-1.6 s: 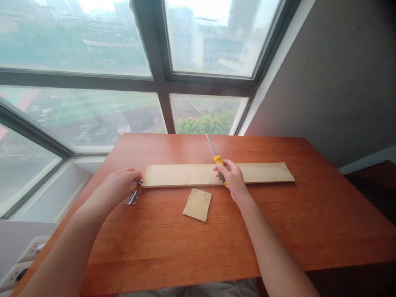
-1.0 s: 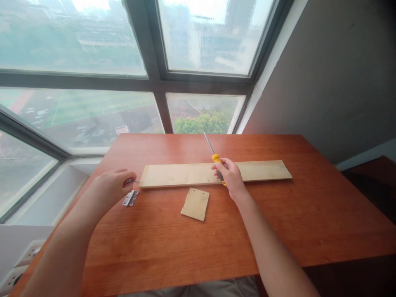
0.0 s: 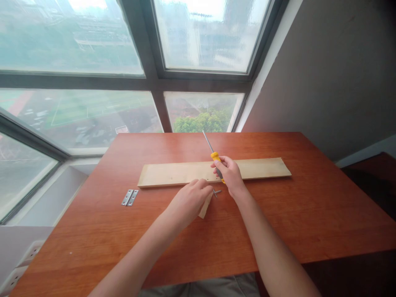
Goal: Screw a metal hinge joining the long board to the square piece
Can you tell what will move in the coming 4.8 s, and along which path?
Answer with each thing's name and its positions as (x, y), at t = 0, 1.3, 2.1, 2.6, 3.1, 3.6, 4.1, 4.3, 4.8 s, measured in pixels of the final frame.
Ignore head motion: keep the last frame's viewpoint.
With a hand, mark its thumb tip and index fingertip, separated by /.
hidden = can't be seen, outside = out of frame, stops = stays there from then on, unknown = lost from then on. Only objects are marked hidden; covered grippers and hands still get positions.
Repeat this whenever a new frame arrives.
metal hinge: (130, 197) (139, 206) (196, 210) (194, 210) (201, 202) (198, 209) (208, 207) (208, 206) (210, 178)
square wooden piece: (204, 207) (204, 207) (204, 207) (204, 207) (204, 203) (197, 202) stops
left hand: (203, 198)/(210, 198) (136, 209)/(135, 213) (189, 210)/(191, 214) (190, 213)/(192, 217) (197, 202)/(199, 206) (194, 211)/(196, 214) (205, 211)/(211, 210) (206, 210)/(210, 211) (207, 180)/(203, 182)

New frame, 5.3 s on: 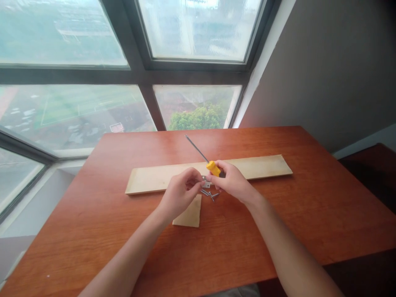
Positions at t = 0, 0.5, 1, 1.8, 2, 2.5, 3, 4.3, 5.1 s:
left hand: (204, 182)/(201, 185) (207, 186)/(205, 174) (204, 180)/(201, 182) (204, 179)/(200, 175) (205, 180)/(202, 175) (207, 181)/(204, 176) (207, 183)/(204, 178) (208, 186)/(203, 181) (208, 188)/(202, 181)

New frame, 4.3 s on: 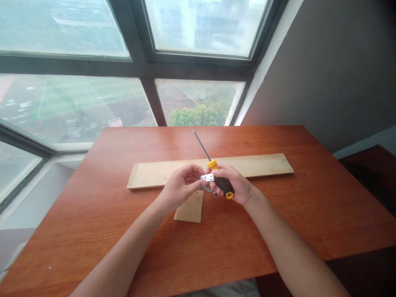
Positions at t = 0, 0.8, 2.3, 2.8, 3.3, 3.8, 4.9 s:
yellow and black screwdriver: (213, 165) (213, 164) (226, 155) (221, 157) (215, 161) (218, 161) (213, 167)
metal hinge: (207, 177) (208, 178) (212, 168) (211, 173) (208, 175) stops
left hand: (210, 183)/(204, 178) (210, 184)/(204, 177) (194, 183)/(195, 165) (190, 178)/(192, 164) (201, 179)/(203, 177) stops
right hand: (211, 172)/(208, 174) (210, 171)/(207, 174) (217, 164)/(220, 161) (216, 168)/(217, 164) (213, 170)/(213, 165) (217, 168)/(215, 165) (214, 175)/(214, 173)

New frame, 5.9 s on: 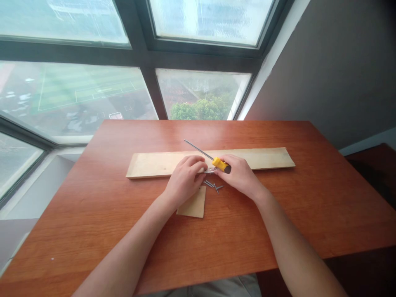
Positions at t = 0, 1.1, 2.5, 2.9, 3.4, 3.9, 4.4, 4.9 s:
yellow and black screwdriver: (216, 163) (227, 152) (226, 152) stops
square wooden piece: (192, 202) (192, 202) (193, 209) (191, 211) (194, 214) stops
single silver screw: hidden (209, 185) (207, 192) (208, 191) (208, 190) (200, 173) (202, 169) (205, 169)
left hand: (204, 173)/(208, 171) (201, 179)/(201, 182) (199, 187)/(203, 190) (201, 188)/(206, 191) (202, 189)/(200, 193) (201, 175)/(205, 177) (203, 167)/(206, 167) (204, 169)/(208, 168)
right hand: (215, 170)/(215, 166) (224, 159)/(226, 160) (222, 160)/(225, 160) stops

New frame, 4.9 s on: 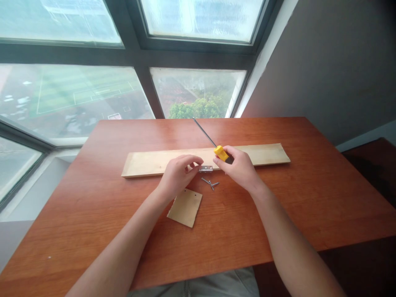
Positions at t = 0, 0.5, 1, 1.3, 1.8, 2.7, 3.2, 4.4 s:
left hand: (199, 167)/(203, 166) (205, 176)/(209, 178) (206, 186)/(207, 188) (208, 186)/(208, 187) (212, 189)/(211, 188) (204, 167)/(208, 166) (207, 168)/(210, 169) (208, 170)/(209, 171)

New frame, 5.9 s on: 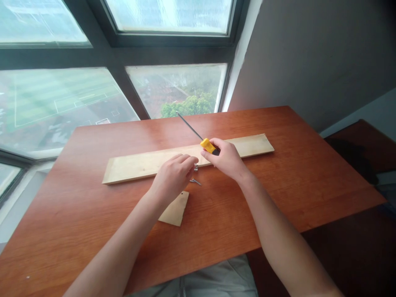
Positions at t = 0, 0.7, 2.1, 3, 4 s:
left hand: (192, 166)/(196, 167) (191, 169)/(196, 171) (193, 161)/(199, 157) (177, 202)/(178, 196) (178, 211)/(176, 192)

